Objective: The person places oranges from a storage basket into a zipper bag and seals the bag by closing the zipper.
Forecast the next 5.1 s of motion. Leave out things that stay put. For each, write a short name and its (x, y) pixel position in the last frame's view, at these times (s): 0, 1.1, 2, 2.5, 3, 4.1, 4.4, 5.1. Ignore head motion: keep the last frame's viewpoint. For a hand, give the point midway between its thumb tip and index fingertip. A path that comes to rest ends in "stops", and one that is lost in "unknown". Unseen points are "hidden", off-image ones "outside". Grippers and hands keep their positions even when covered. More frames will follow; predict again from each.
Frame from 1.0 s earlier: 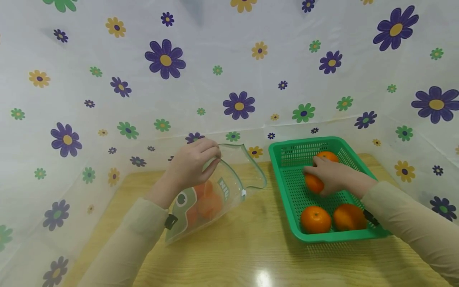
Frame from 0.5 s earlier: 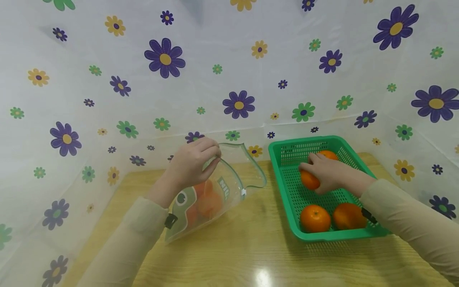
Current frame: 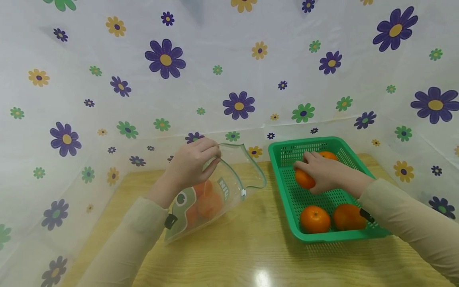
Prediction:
orange: (306, 177) (291, 176) (279, 174) (272, 172) (265, 170) (255, 173) (254, 175) (229, 201)
right hand: (290, 177) (276, 176) (265, 175) (258, 175) (252, 173) (244, 176) stops

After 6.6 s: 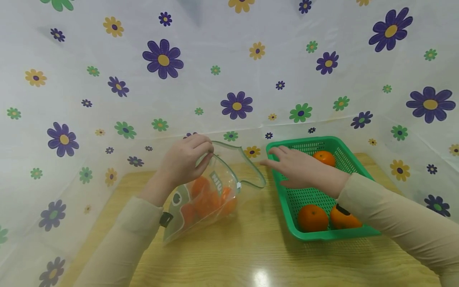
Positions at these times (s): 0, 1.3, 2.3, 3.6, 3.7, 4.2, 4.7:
right hand: (260, 171) (281, 167) (294, 165) (305, 161) stops

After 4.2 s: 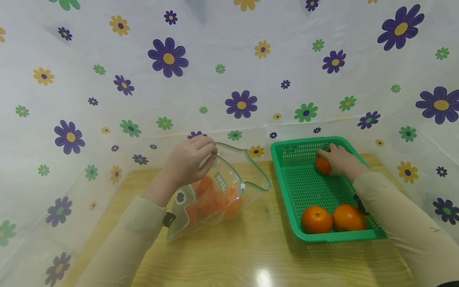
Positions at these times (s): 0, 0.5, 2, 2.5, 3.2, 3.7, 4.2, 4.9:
orange: (326, 164) (326, 166) (311, 166) (303, 167) (291, 167) (287, 166) (279, 163) (267, 160)
right hand: (310, 162) (310, 164) (295, 167) (288, 168) (278, 169) (274, 169) (267, 166) (253, 165)

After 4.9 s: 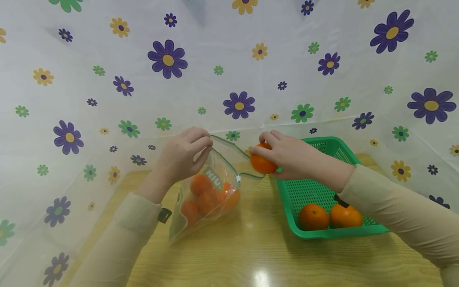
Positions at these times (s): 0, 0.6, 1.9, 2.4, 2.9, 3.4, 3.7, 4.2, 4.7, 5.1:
orange: (265, 159) (257, 162) (252, 168) (250, 171) (243, 180) stops
right hand: (251, 164) (246, 166) (241, 172) (241, 171) (243, 171) (253, 173) (257, 174) (263, 179) (274, 186) (285, 193)

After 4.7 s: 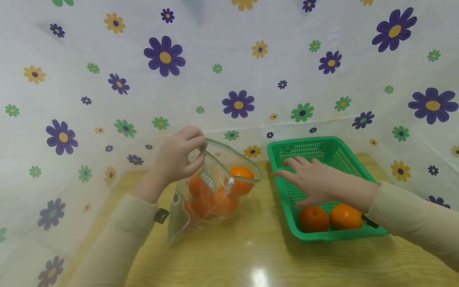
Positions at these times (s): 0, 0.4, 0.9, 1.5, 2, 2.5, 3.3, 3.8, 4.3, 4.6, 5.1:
orange: (313, 219) (313, 219) (313, 219) (313, 219) (312, 219) (313, 220) (313, 215) (304, 197) (292, 182) (285, 176) (271, 164)
right hand: (274, 187) (285, 193) (291, 200) (293, 208) (296, 213) (297, 219) (297, 213) (290, 195) (279, 183) (270, 177) (258, 166)

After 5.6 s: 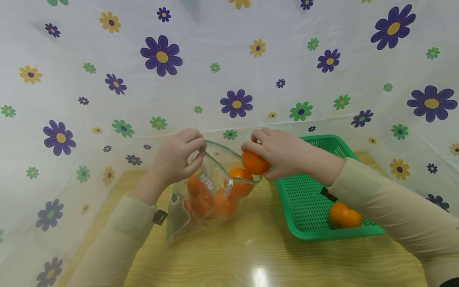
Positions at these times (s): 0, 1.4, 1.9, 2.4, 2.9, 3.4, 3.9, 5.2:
orange: (256, 159) (233, 162) (230, 162) (224, 166) (221, 167) (218, 168) (214, 185) (214, 185)
right hand: (245, 162) (222, 165) (219, 165) (217, 162) (217, 161) (219, 165) (221, 167) (249, 178)

